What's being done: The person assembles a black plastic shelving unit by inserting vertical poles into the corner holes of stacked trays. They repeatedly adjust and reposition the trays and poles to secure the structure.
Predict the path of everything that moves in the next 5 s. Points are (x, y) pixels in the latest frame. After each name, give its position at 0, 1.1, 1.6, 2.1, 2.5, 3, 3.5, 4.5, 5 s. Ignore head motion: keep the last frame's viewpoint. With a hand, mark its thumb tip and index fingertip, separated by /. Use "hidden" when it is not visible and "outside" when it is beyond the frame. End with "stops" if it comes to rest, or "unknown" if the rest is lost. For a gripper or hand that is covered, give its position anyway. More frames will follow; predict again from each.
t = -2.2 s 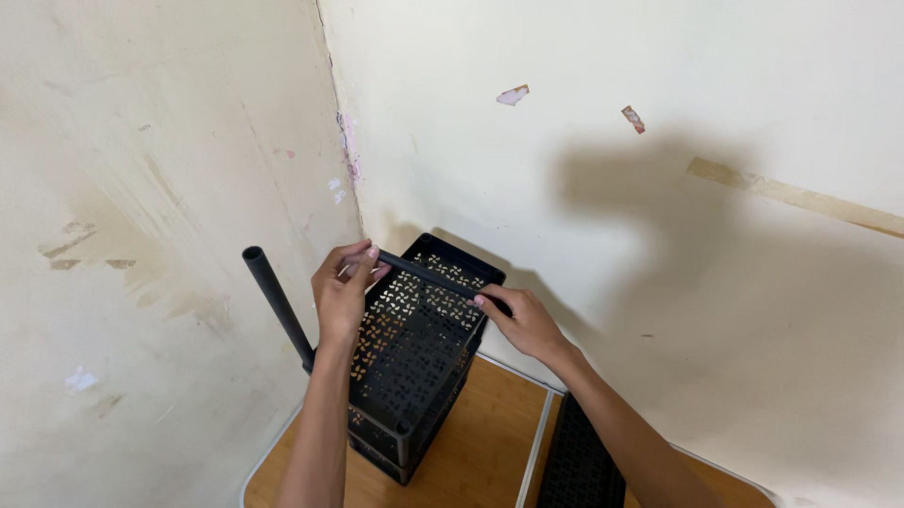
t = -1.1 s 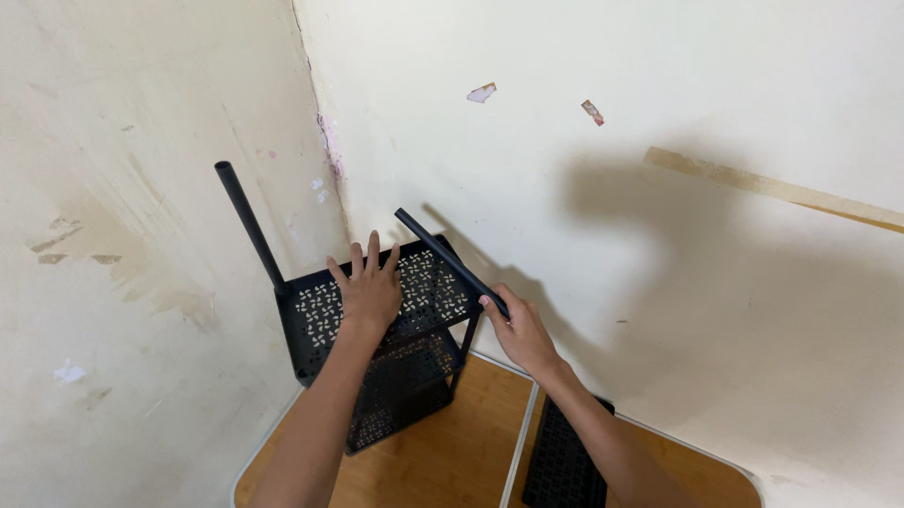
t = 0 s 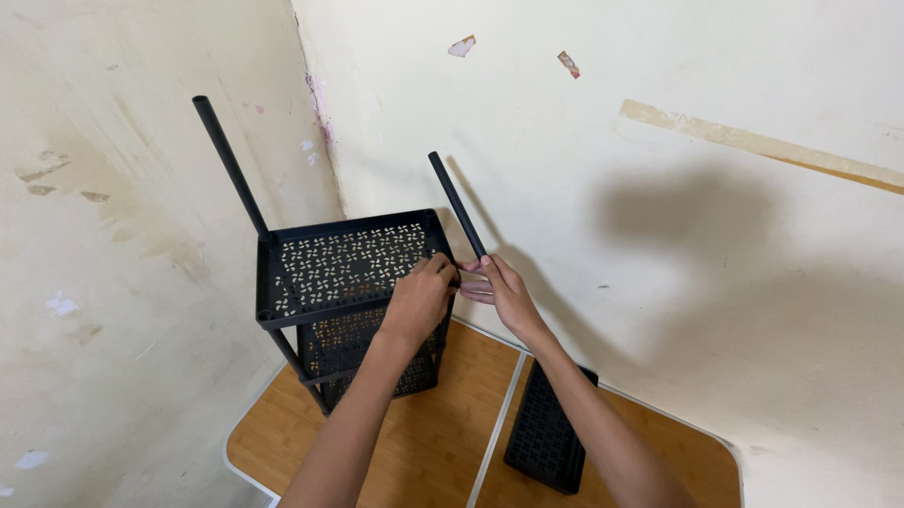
black plastic pole: (460, 214) (422, 224) (455, 213) (472, 224) (474, 209) (463, 214) (465, 227) (480, 215) (465, 195)
left hand: (451, 289)/(452, 282) (441, 239)/(443, 213) (465, 237)/(465, 204) (473, 248)/(478, 224) (406, 271)/(400, 255) (359, 268)/(351, 250) (361, 275)/(351, 251) (361, 279)/(351, 253) (358, 278)/(334, 254)
right hand: (488, 259)/(471, 272) (453, 273)/(444, 256) (457, 278)/(452, 267) (460, 285)/(454, 271) (457, 267)/(444, 265) (465, 135)/(454, 175) (453, 145)/(475, 183) (447, 230)/(466, 260) (440, 208)/(441, 228)

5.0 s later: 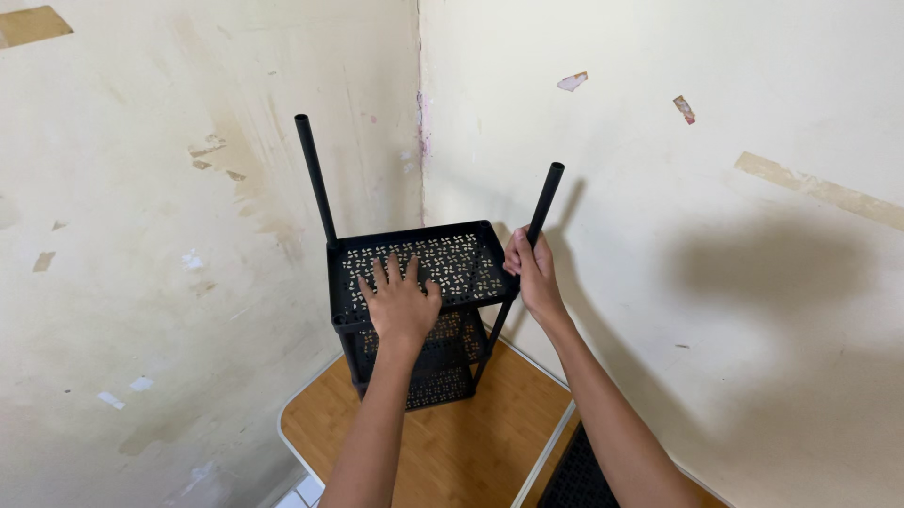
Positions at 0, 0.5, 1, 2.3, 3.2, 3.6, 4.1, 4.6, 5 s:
black plastic tiered shelving unit: (421, 299) (414, 297) (426, 313) (426, 274) (456, 297) stops
black plastic pole: (538, 223) (528, 231) (551, 295) (551, 295) (446, 253) (430, 257) (427, 257) stops
left hand: (426, 282)/(409, 255) (412, 287)/(406, 253) (417, 299)/(429, 276) (400, 238)/(411, 233) (421, 258)/(452, 252) (446, 242)/(458, 272) (452, 242)/(441, 277) (430, 206)/(434, 261) (433, 228)/(451, 256)
right hand: (518, 230)/(515, 249) (548, 223)/(503, 244) (473, 255)/(465, 246) (491, 241)/(475, 221) (501, 281)/(515, 272) (503, 284)/(506, 252) stops

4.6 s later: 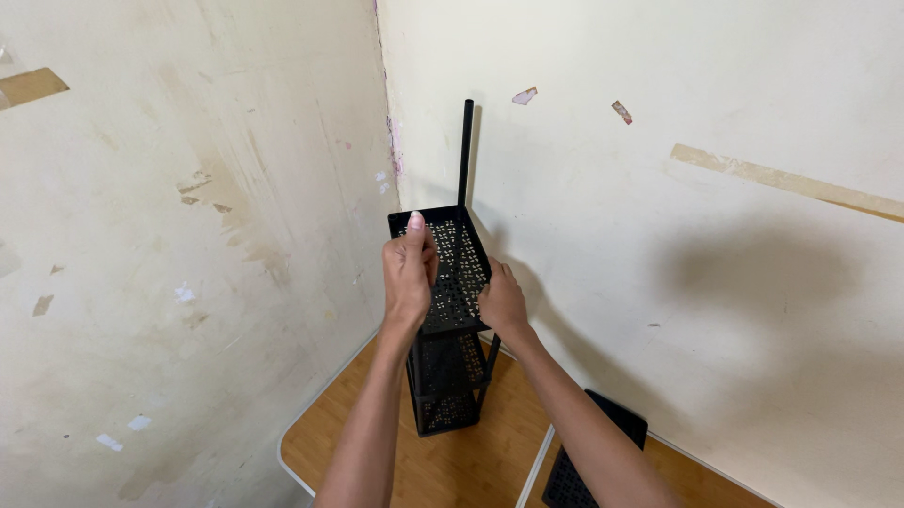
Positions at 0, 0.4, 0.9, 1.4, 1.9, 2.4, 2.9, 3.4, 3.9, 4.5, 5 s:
black plastic tiered shelving unit: (446, 308) (446, 304) (445, 303) (447, 306) (445, 310) (451, 306) (444, 308) (451, 307) (441, 310) (438, 302) (428, 313)
black plastic pole: (415, 271) (412, 270) (408, 269) (410, 271) (415, 272) (417, 268) (415, 270) (419, 271) (425, 274) (457, 269) (516, 285)
left hand: (413, 215)/(421, 266) (418, 234)/(436, 260) (408, 236)/(422, 271) (401, 233)/(411, 277) (420, 259)/(427, 294) (421, 261)/(434, 281) (419, 255)/(425, 291) (424, 258)/(432, 292) (420, 263)/(421, 301) (461, 263)/(460, 294) (435, 283)/(432, 288)
right hand: (489, 289)/(488, 254) (488, 286)/(488, 255) (487, 284)/(490, 255) (487, 284)/(490, 259) (486, 286)/(490, 260) (490, 286)/(490, 255) (492, 286)/(488, 257) (497, 288)/(493, 260) (483, 283)/(482, 257) (445, 347)/(442, 321) (475, 308)/(486, 334)

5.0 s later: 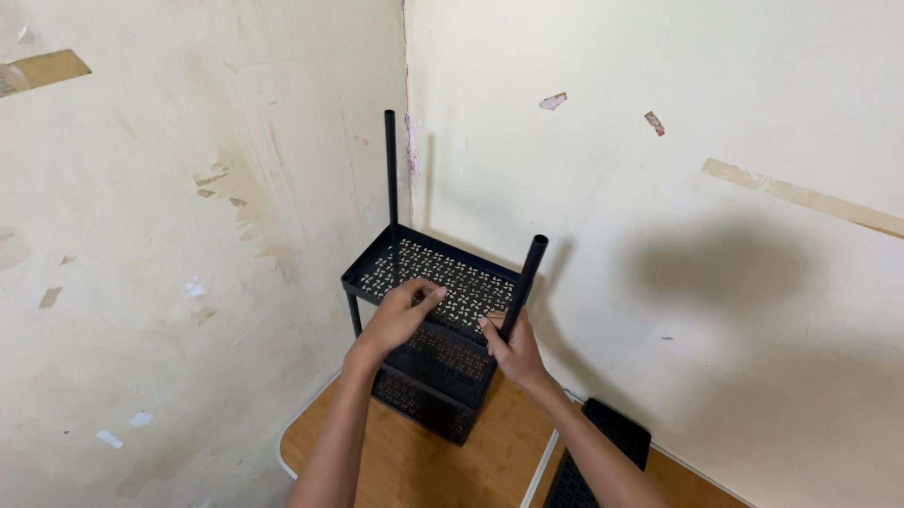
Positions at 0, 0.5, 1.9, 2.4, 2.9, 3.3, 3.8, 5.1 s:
black plastic tiered shelving unit: (435, 322) (434, 327) (422, 300) (431, 307) (450, 314) (442, 315) stops
black plastic pole: (520, 294) (559, 265) (555, 239) (559, 245) (573, 240) (558, 247) stops
black plastic pole: (391, 168) (348, 211) (347, 207) (348, 203) stops
left hand: (444, 291)/(440, 296) (358, 233)/(339, 217) (342, 138)/(344, 177) (336, 189)/(337, 182) (451, 301)/(429, 276) (432, 293)/(423, 274) stops
right hand: (483, 318)/(493, 345) (528, 281)/(527, 284) (585, 172)/(584, 212) (596, 178)/(589, 215) (590, 208)/(570, 219) (533, 259)/(528, 276) (534, 257)/(537, 292) (582, 178)/(587, 215)

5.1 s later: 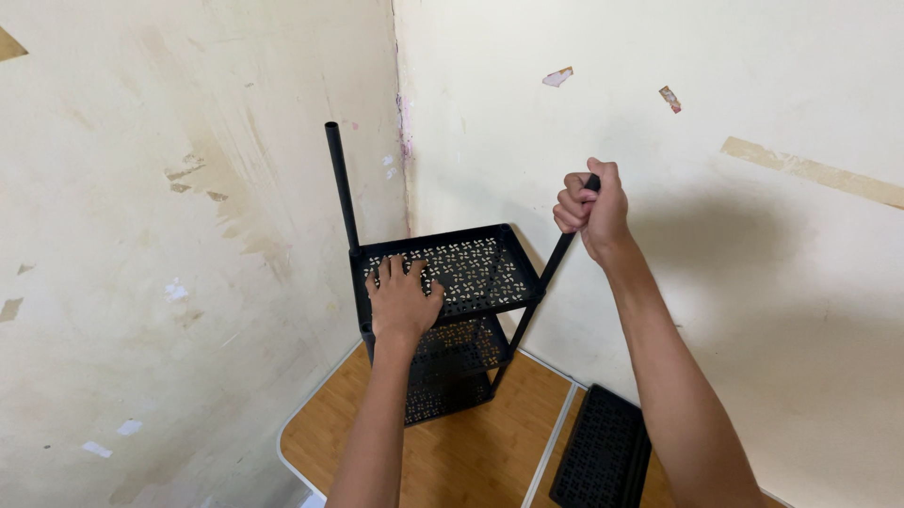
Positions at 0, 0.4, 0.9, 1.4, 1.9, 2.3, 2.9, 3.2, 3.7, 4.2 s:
right hand: (593, 157)/(599, 198) (594, 180)/(564, 190) (559, 211)/(554, 243) (558, 208)/(564, 234) (570, 169)/(579, 222) (570, 199)/(563, 226) (540, 260)/(543, 290) (538, 264)/(554, 288) (580, 200)/(558, 209) (584, 179)/(561, 181)

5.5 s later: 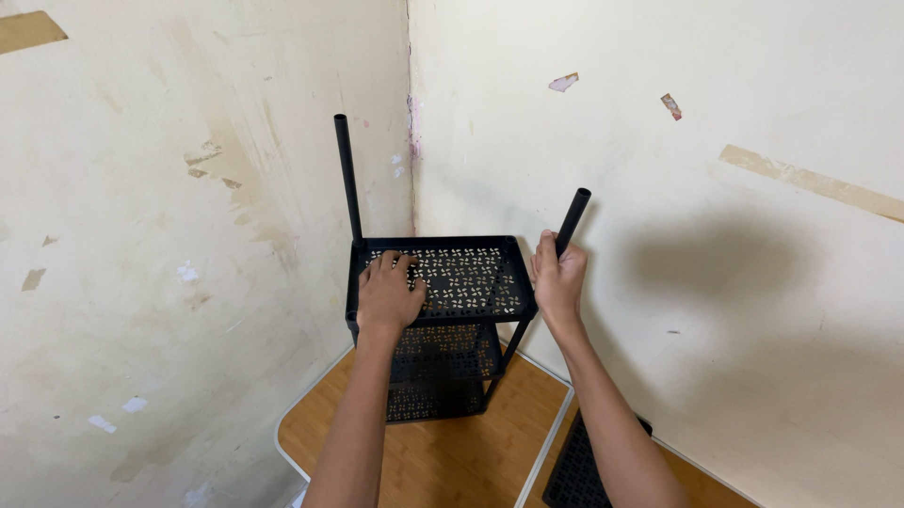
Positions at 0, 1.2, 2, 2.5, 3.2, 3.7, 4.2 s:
black plastic pole: (349, 178) (347, 184) (347, 200) stops
left hand: (419, 281)/(412, 262) (380, 240)/(345, 212) (335, 128)/(348, 173) (329, 126)/(338, 169) (333, 127)/(336, 174) (316, 113)/(329, 173) (356, 201)/(323, 201)
right hand: (545, 230)/(542, 264) (443, 268)/(450, 233) (441, 279)/(450, 243) stops

